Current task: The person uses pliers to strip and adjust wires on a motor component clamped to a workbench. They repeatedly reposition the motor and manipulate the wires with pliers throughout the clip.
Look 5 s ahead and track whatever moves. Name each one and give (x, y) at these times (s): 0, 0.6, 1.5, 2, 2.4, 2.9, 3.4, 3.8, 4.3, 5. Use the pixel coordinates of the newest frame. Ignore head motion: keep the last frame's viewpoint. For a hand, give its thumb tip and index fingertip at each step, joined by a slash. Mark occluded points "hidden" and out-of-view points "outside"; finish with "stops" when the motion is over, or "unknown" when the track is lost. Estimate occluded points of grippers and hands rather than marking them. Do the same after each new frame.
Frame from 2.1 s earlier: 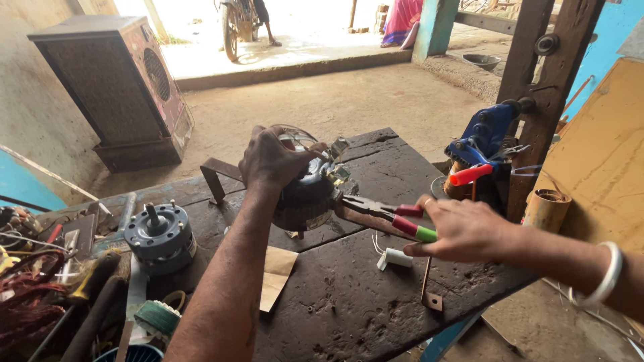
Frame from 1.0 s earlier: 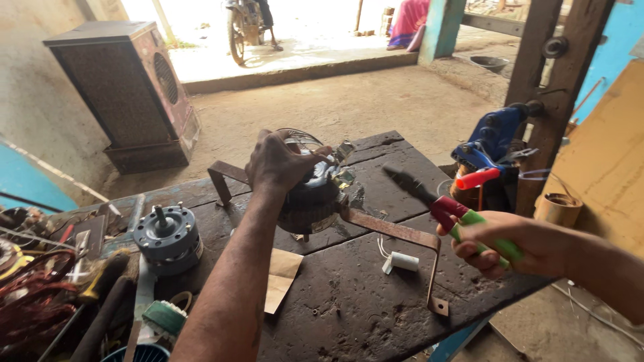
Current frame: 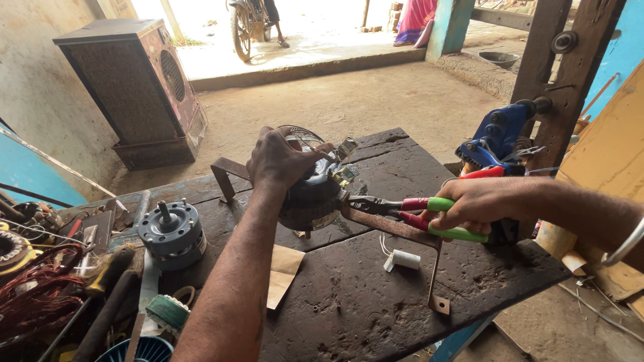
pliers with red and green handles: (404, 209) (405, 211) (415, 209) (406, 210) (407, 212) (406, 212) (404, 212) (404, 216) (405, 213) (449, 266)
right hand: (430, 227)/(440, 229) (427, 226)/(441, 233) (436, 230)/(446, 235) (427, 228)/(434, 228) (430, 230)/(440, 229) (425, 230)/(437, 232) (425, 231)/(435, 231) (413, 243)/(426, 226) (412, 237)/(429, 218) (444, 237)/(459, 243)

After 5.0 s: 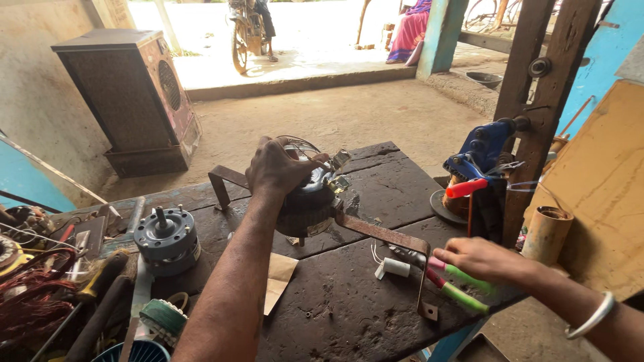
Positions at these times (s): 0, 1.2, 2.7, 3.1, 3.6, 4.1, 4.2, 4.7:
pliers with red and green handles: (437, 273) (403, 265) stops
right hand: (433, 246)/(447, 252) (343, 206)/(345, 207) (343, 204)/(345, 213) (340, 204)/(341, 215) (344, 206)/(346, 212) stops

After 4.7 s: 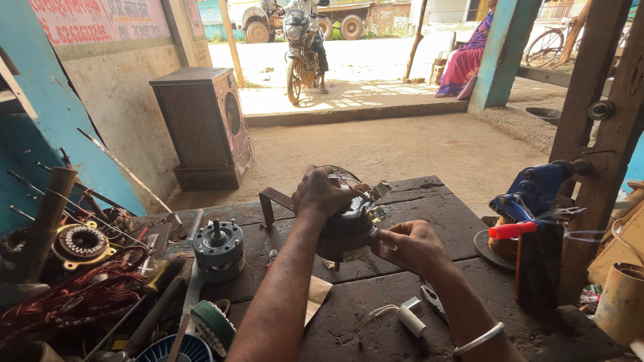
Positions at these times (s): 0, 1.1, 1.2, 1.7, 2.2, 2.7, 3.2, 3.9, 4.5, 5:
right hand: (379, 233)/(384, 240) (376, 234)/(381, 250) (374, 234)/(379, 244) (377, 229)/(378, 244) (376, 231)/(380, 247) (374, 234)/(378, 244) (376, 232)/(378, 245) (378, 236)/(381, 243) (375, 236)/(379, 242) (429, 254)/(437, 262)

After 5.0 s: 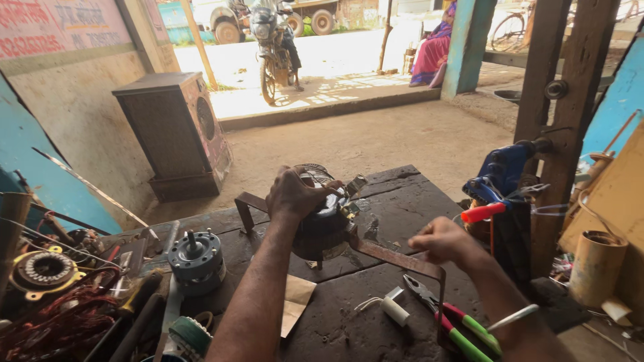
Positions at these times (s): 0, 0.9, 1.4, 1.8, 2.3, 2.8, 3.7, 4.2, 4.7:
black motor with metal bracket legs: (322, 226) (310, 239) (305, 239) (309, 237) (309, 238) (304, 239) (308, 238) (307, 238) (313, 233)
left hand: (341, 187)/(311, 182) (322, 198)/(291, 195) (318, 202)/(285, 201) (326, 197)/(294, 189) (325, 198)/(293, 190) (322, 200)/(289, 196) (321, 199)/(290, 196) (322, 200)/(290, 197) (330, 193)/(298, 186)
right hand: (410, 243)/(418, 250) (385, 263)/(391, 265) (323, 193)/(325, 202) (328, 195)/(330, 204) (329, 191)/(327, 202) (330, 184)/(333, 194) (329, 193)/(333, 207) (323, 196)/(332, 206) (332, 196)/(337, 206)

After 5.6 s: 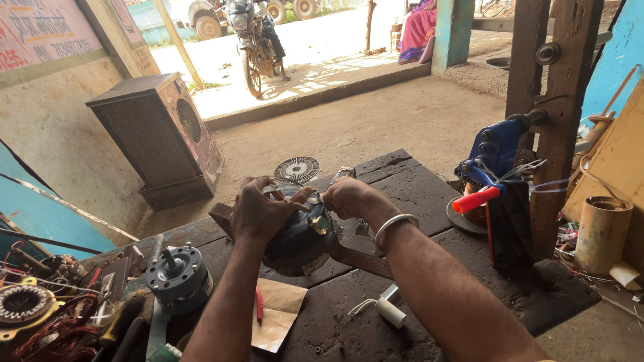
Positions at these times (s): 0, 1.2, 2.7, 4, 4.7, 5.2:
black motor with metal bracket legs: (299, 238) (299, 236) (298, 226) (318, 211) (319, 200) (317, 199)
left hand: (312, 193)/(278, 191) (315, 190)/(282, 195) (254, 218)/(251, 210) (252, 239)/(234, 234) (260, 233)/(236, 227) (262, 232)/(238, 228)
right hand: (314, 194)/(320, 202) (375, 261)/(391, 252) (395, 247)/(402, 253) (410, 169)/(412, 189) (390, 161)/(395, 187) (374, 174)/(383, 175)

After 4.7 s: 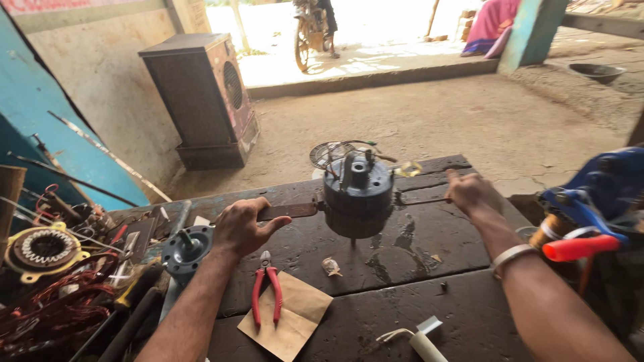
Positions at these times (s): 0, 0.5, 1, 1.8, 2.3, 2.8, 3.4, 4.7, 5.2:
black motor with metal bracket legs: (358, 197) (357, 195) (360, 189) (378, 168) (377, 198) (367, 207) (378, 211) stops
left hand: (290, 221)/(266, 209) (292, 220)/(267, 210) (298, 210)/(270, 210) (301, 198)/(273, 194) (357, 297)/(323, 282) (362, 330)/(351, 327) (379, 326)/(377, 342) unknown
right hand: (448, 167)/(447, 197) (431, 181)/(438, 182) (378, 195)/(374, 199) (400, 192)/(390, 181) (396, 207)/(410, 188) (405, 191)/(392, 202) (454, 304)/(455, 285) unknown

